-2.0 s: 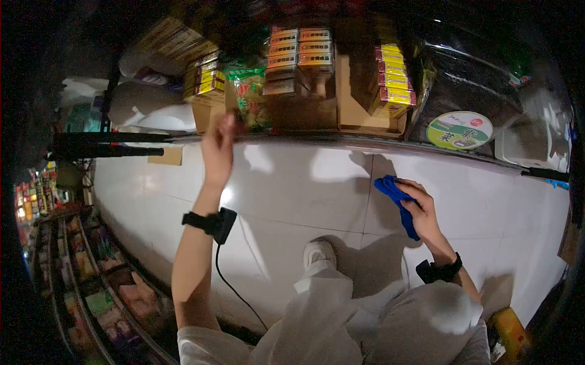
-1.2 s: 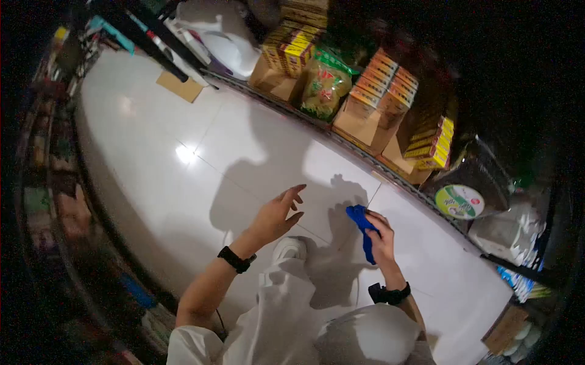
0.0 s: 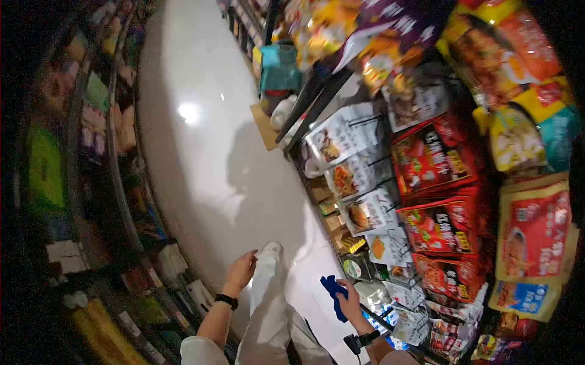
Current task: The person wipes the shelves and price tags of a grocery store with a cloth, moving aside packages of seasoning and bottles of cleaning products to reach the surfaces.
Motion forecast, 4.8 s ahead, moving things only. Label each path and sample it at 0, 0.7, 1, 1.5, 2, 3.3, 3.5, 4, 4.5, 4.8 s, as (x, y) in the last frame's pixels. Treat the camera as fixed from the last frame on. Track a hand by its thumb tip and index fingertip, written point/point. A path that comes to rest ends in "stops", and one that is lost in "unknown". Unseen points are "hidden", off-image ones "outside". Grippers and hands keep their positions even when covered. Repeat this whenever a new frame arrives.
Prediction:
blue cleaning cloth: (335, 293) (439, 335) (446, 345) outside outside (491, 291) (486, 307) (474, 342) (477, 337) (487, 315)
left hand: (255, 263)/(256, 252) (419, 323)/(430, 298) (439, 344)/(441, 333) outside outside (456, 344)/(471, 338) (457, 344)/(471, 338) (461, 345)/(469, 340) stops
right hand: (337, 295)/(338, 282) (444, 338)/(449, 318) (452, 357)/(462, 337) outside outside (483, 306)/(492, 292) (476, 323)/(482, 310) (462, 354)/(473, 345) (466, 348)/(475, 338) (478, 326)/(489, 315)

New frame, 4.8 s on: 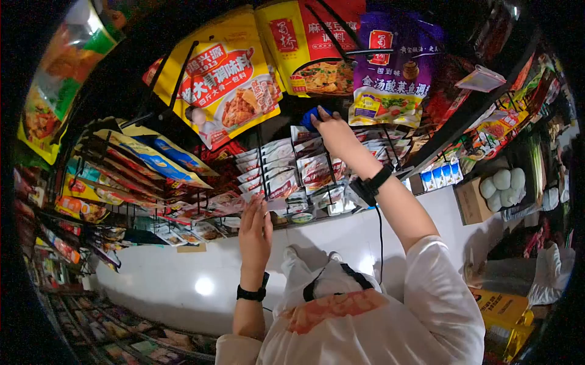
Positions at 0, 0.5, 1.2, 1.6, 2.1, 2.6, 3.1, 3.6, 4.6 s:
blue cleaning cloth: (313, 119) (304, 110) (351, 191) (396, 222) (396, 189) (458, 137) (441, 165) (467, 118) (403, 190)
left hand: (266, 215)/(264, 201) (266, 217)/(266, 207) (272, 220)/(266, 200) (307, 248)/(304, 231) (325, 252)/(328, 236) (327, 246)/(328, 231) (326, 234)/(329, 218) (312, 233)/(313, 218) (322, 242)/(325, 228)
right hand: (329, 134)/(314, 115) (318, 119)/(308, 109) (362, 196)/(353, 181) (400, 218)/(403, 206) (392, 198)/(399, 182) (451, 158)/(456, 140) (434, 185)/(440, 169) (457, 137)/(459, 121) (404, 188)/(406, 174)

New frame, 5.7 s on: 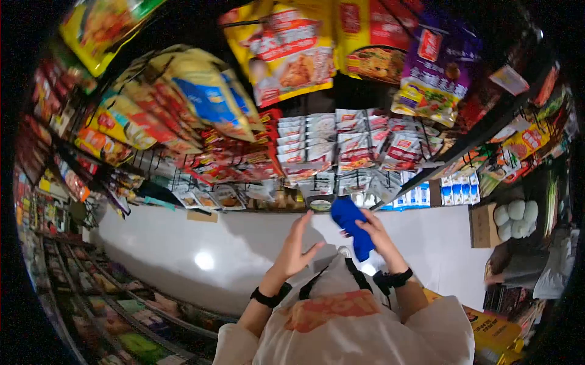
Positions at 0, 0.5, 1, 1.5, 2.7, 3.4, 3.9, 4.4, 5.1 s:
blue cleaning cloth: (352, 225) (246, 245) (217, 239) (196, 258) (183, 254) (169, 168) (168, 168) (163, 163) (175, 159)
left hand: (317, 239)/(310, 218) (241, 240)/(246, 228) (210, 227)/(219, 226) (190, 249)/(199, 251) (170, 250)/(177, 238) (173, 183)/(168, 168) (172, 185)/(170, 169) (169, 180)/(167, 165) (177, 170)/(178, 155)
right hand: (357, 221)/(354, 211) (243, 243)/(244, 232) (247, 242)/(246, 226) (318, 226)/(300, 217) (132, 332)/(112, 340) (324, 268)/(323, 254) (324, 254)/(324, 239) (309, 217)/(302, 203) (340, 211)/(335, 197)

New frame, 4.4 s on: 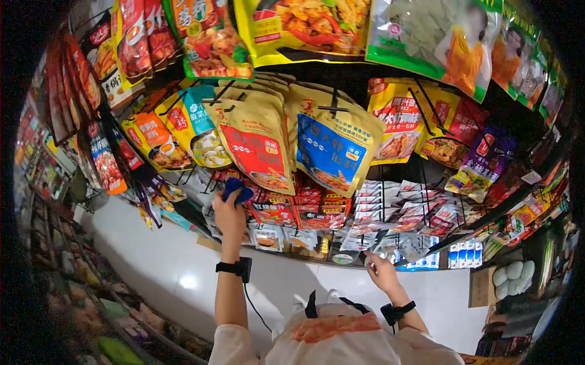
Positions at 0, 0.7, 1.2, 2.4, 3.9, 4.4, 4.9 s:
blue cleaning cloth: (236, 191) (255, 191) (332, 200) (310, 204) (208, 173) (201, 190) (207, 211)
left hand: (239, 210)/(240, 194) (254, 204)/(260, 189) (324, 221)/(332, 200) (302, 222)/(301, 206) (207, 183)/(210, 170) (197, 199)/(200, 188) (200, 207)/(209, 202)
right hand: (369, 268)/(366, 256) (392, 265)/(390, 253) (395, 264)/(393, 253) (391, 269)/(388, 258) (307, 269)/(305, 254) (270, 255)/(264, 238) (244, 223)/(238, 198)

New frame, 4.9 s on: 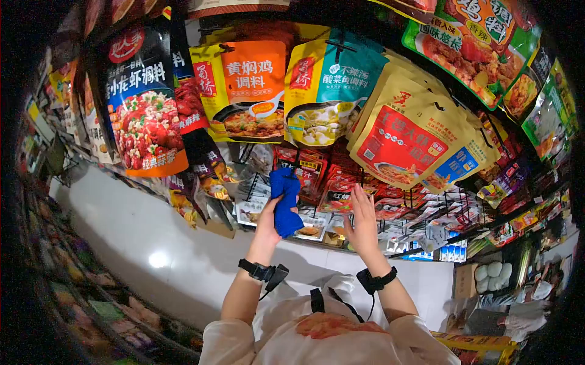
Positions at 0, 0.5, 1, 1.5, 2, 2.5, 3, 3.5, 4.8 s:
blue cleaning cloth: (286, 201) (284, 193) (282, 175) (282, 180) (255, 169) (233, 180) (249, 177) (224, 288) (395, 245)
left hand: (278, 195)/(287, 189) (276, 189)/(288, 184) (272, 168)/(281, 170) (279, 174)/(283, 172) (258, 188)/(250, 169) (255, 156)/(249, 150) (249, 200)/(250, 180) (214, 282)/(218, 282) (389, 257)/(386, 243)
right hand: (350, 217)/(354, 190) (345, 218)/(352, 191) (345, 219)/(352, 192) (342, 219)/(351, 193) (343, 217)/(351, 193) (343, 216)/(351, 194) (345, 215)/(352, 194) (324, 221)/(330, 196) (401, 249)/(391, 234)

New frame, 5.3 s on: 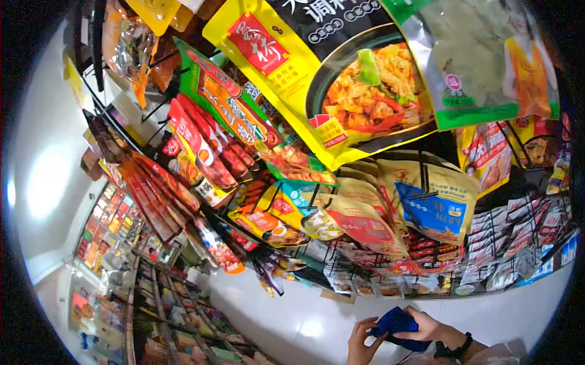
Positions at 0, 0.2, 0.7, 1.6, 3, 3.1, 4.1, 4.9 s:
blue cleaning cloth: (399, 328) (389, 332) (359, 344) outside (255, 314) (250, 310) (202, 304) (193, 275)
left hand: (385, 332)/(378, 322) (373, 335)/(365, 327) (340, 348)/(335, 341) outside (248, 325)/(246, 313) (245, 322)/(244, 310) (197, 314)/(198, 310) (186, 279)/(187, 278)
right hand: (394, 336)/(398, 317) (388, 340)/(390, 319) (363, 347)/(363, 332) outside (270, 296)/(271, 303) (268, 293)/(269, 299) (206, 299)/(206, 299) (197, 272)/(199, 274)

